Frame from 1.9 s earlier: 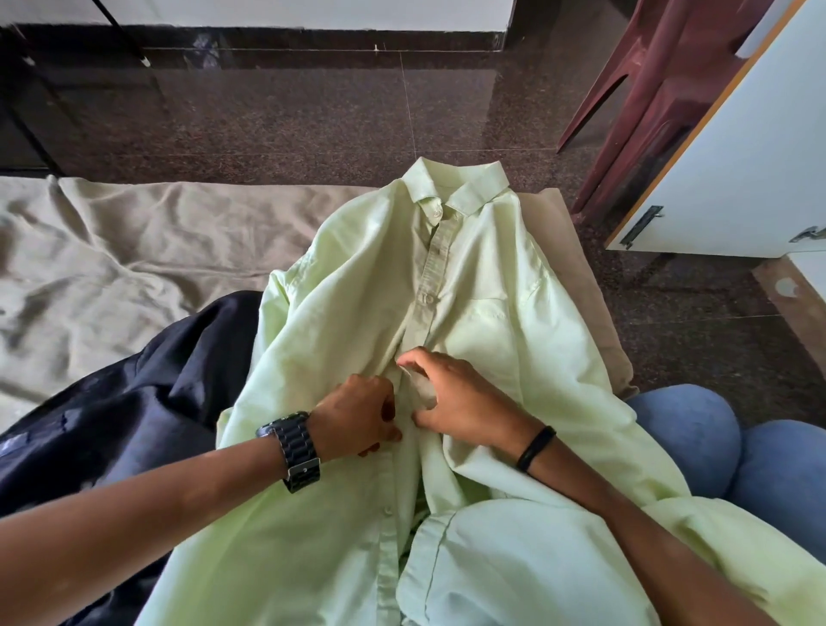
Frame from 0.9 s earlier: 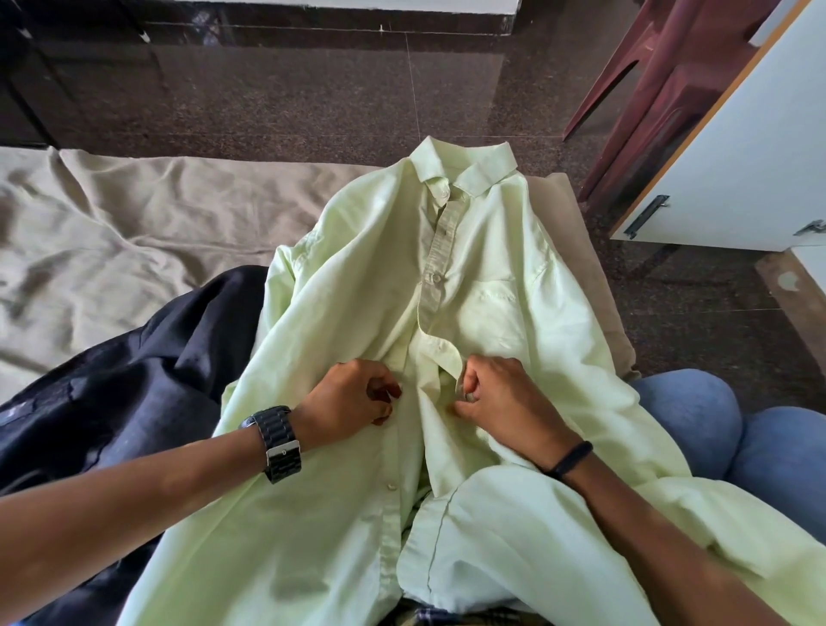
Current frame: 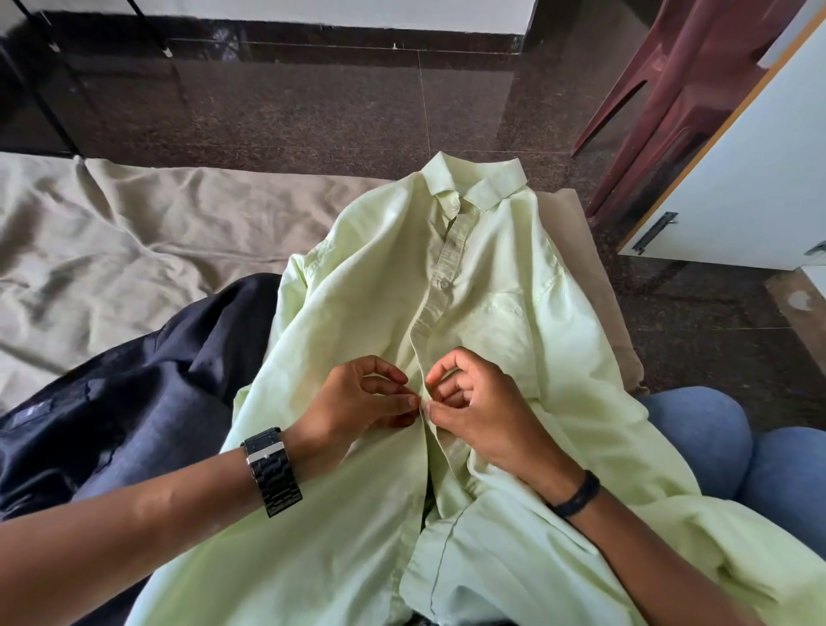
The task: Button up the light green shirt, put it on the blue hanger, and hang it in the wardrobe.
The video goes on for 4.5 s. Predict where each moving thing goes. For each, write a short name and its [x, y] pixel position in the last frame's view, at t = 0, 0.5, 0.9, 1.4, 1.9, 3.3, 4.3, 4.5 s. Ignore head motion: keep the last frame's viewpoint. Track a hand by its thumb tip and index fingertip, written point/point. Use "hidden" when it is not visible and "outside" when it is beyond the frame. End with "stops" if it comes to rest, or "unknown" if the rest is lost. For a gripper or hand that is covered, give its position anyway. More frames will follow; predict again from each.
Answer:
light green shirt: [423, 368] [425, 359] [423, 361] [423, 366] [422, 367] [432, 409] stops
left hand: [417, 406]/[404, 387] [419, 412]/[406, 397] [419, 411]/[404, 391] [419, 406]/[401, 393] [419, 407]/[406, 398] [404, 507]/[408, 504] [413, 495]/[405, 502] [417, 487]/[412, 490]
right hand: [421, 406]/[427, 385] [419, 404]/[417, 385] [425, 407]/[427, 384] [422, 412]/[438, 388] [417, 412]/[440, 384] [474, 482]/[488, 480] [479, 462]/[478, 456] [477, 463]/[485, 463]

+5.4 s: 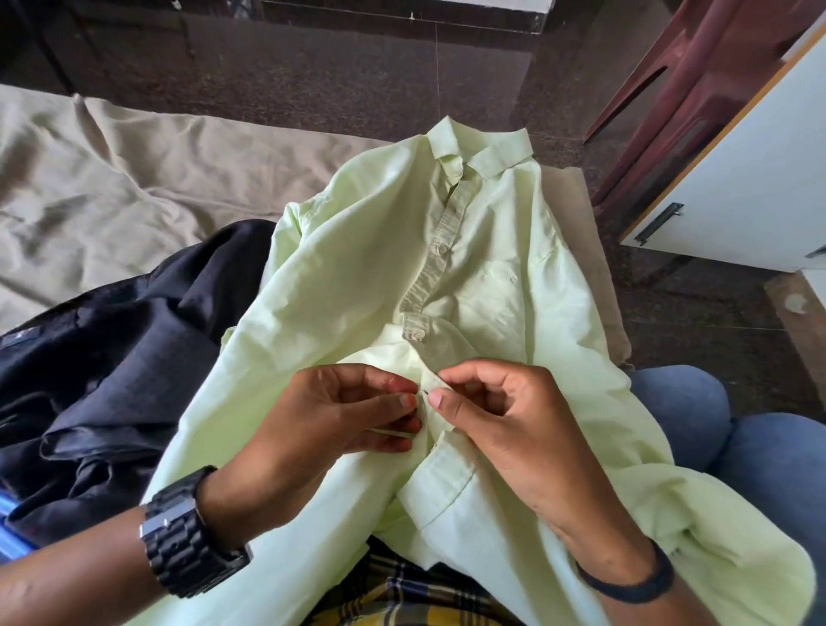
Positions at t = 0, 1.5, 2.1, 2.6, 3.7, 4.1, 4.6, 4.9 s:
light green shirt: [416, 348] [419, 361] [419, 365] [419, 364] [420, 369] [424, 365] [420, 339] [421, 322]
left hand: [411, 410]/[418, 402] [419, 418]/[421, 405] [412, 420]/[404, 405] [432, 418]/[410, 392] [412, 386]/[392, 371] [384, 377]/[396, 334] [368, 289]/[361, 285] [368, 226]/[361, 202]
right hand: [425, 390]/[424, 384] [424, 411]/[447, 377] [432, 402]/[436, 377] [422, 424]/[424, 391] [436, 382]/[445, 357] [461, 389]/[462, 340] [491, 279]/[486, 282] [477, 231]/[464, 222]

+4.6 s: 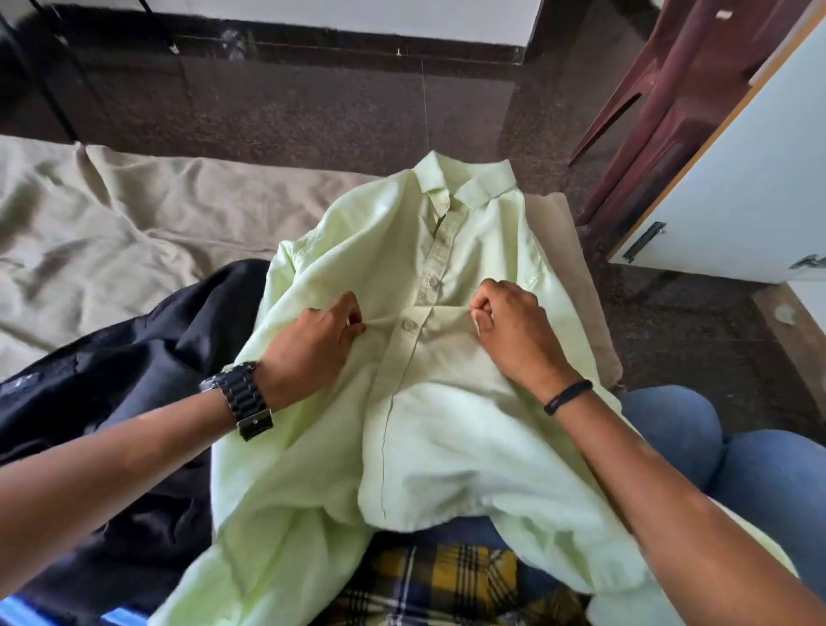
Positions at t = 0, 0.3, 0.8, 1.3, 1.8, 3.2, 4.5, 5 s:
light green shirt: [413, 368] [414, 353] [402, 371] [402, 375] [416, 381] [425, 357] [422, 341] [422, 316]
left hand: [360, 321]/[354, 317] [359, 260]/[352, 237] [352, 364]/[363, 332] [380, 363]/[372, 357] [382, 514]/[388, 511] [403, 240]/[410, 195] [431, 187]/[415, 167] [425, 167]/[412, 169]
right hand: [480, 307]/[475, 310] [465, 261]/[452, 252] [397, 348]/[408, 344] [401, 352]/[404, 353] [412, 481]/[410, 483] [486, 238]/[478, 206] [492, 205]/[496, 171] [497, 172]/[504, 156]

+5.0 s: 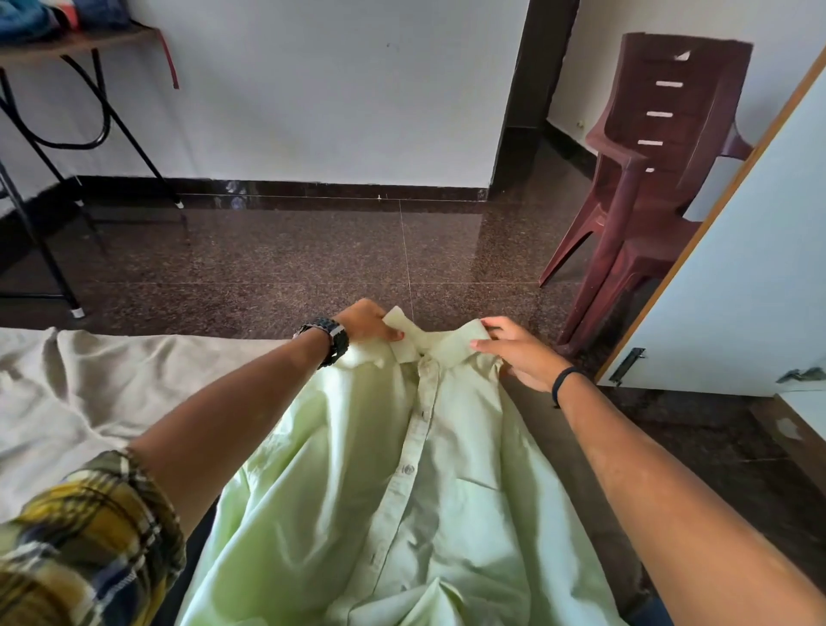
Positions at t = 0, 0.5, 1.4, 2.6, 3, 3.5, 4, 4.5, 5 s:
light green shirt: [407, 490] [411, 468] [407, 475] [391, 540] stops
blue plastic hanger: hidden hidden hidden hidden outside outside outside outside [75, 608]
left hand: [400, 337]/[388, 336] [394, 313]/[386, 324] [365, 327]/[356, 341] [149, 513]/[156, 476] outside outside outside outside [247, 458]/[243, 459]
right hand: [471, 342]/[476, 323] [487, 335]/[494, 339] [491, 362]/[501, 350] [305, 436]/[287, 434] outside outside outside outside [287, 576]/[298, 494]

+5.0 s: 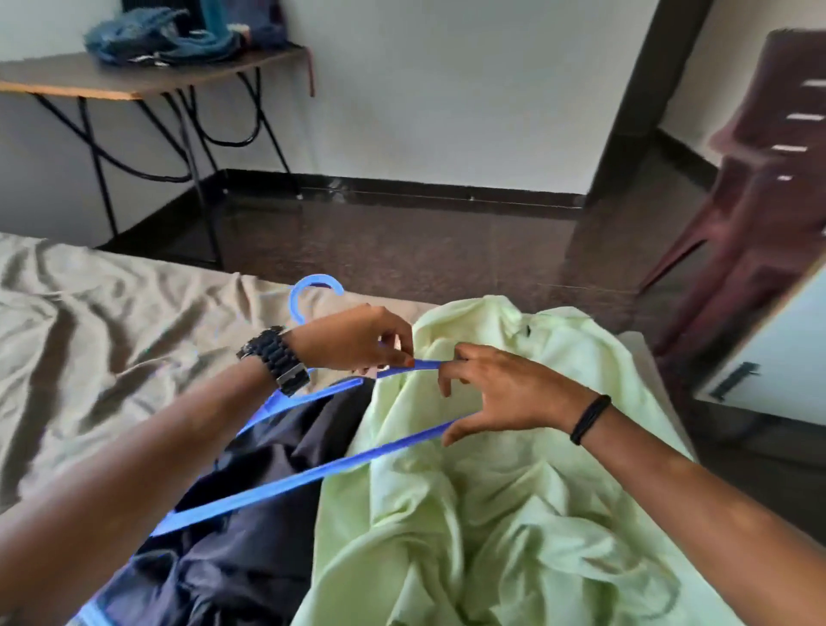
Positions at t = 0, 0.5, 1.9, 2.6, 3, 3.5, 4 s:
light green shirt: [497, 484] [497, 484] [513, 446] [512, 446] [514, 444] [516, 445] [509, 436]
blue plastic hanger: [323, 413] [510, 349] [641, 320] [647, 313] [656, 317] [649, 317] [575, 295]
left hand: [410, 358]/[406, 359] [427, 336]/[417, 323] [500, 313]/[502, 311] [494, 296]/[498, 306] [509, 284]/[499, 295] [491, 293]/[489, 306] [529, 276]/[528, 285]
right hand: [439, 439]/[444, 391] [559, 396]/[588, 369] [671, 306]/[683, 336] [666, 293]/[676, 320] [673, 297]/[678, 319] [667, 296]/[681, 323] [593, 282]/[620, 305]

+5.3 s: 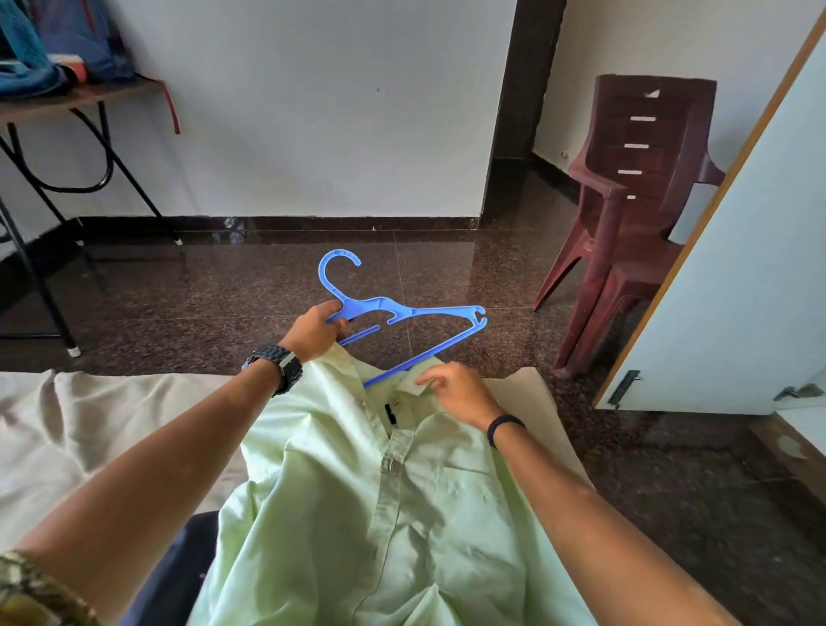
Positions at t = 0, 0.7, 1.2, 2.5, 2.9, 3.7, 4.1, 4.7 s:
light green shirt: [387, 503] [388, 501] [396, 492] [414, 452] [457, 420] [554, 231] [641, 35] outside
blue plastic hanger: [364, 323] [366, 321] [366, 317] [420, 274] [457, 218] outside hidden hidden
left hand: [341, 320]/[348, 317] [357, 306]/[346, 329] [358, 301]/[334, 324] [412, 262]/[390, 276] [455, 195]/[422, 205] outside unknown
right hand: [441, 386]/[418, 383] [482, 378]/[482, 366] [510, 361]/[511, 354] [585, 278]/[566, 270] [599, 202]/[611, 226] outside unknown

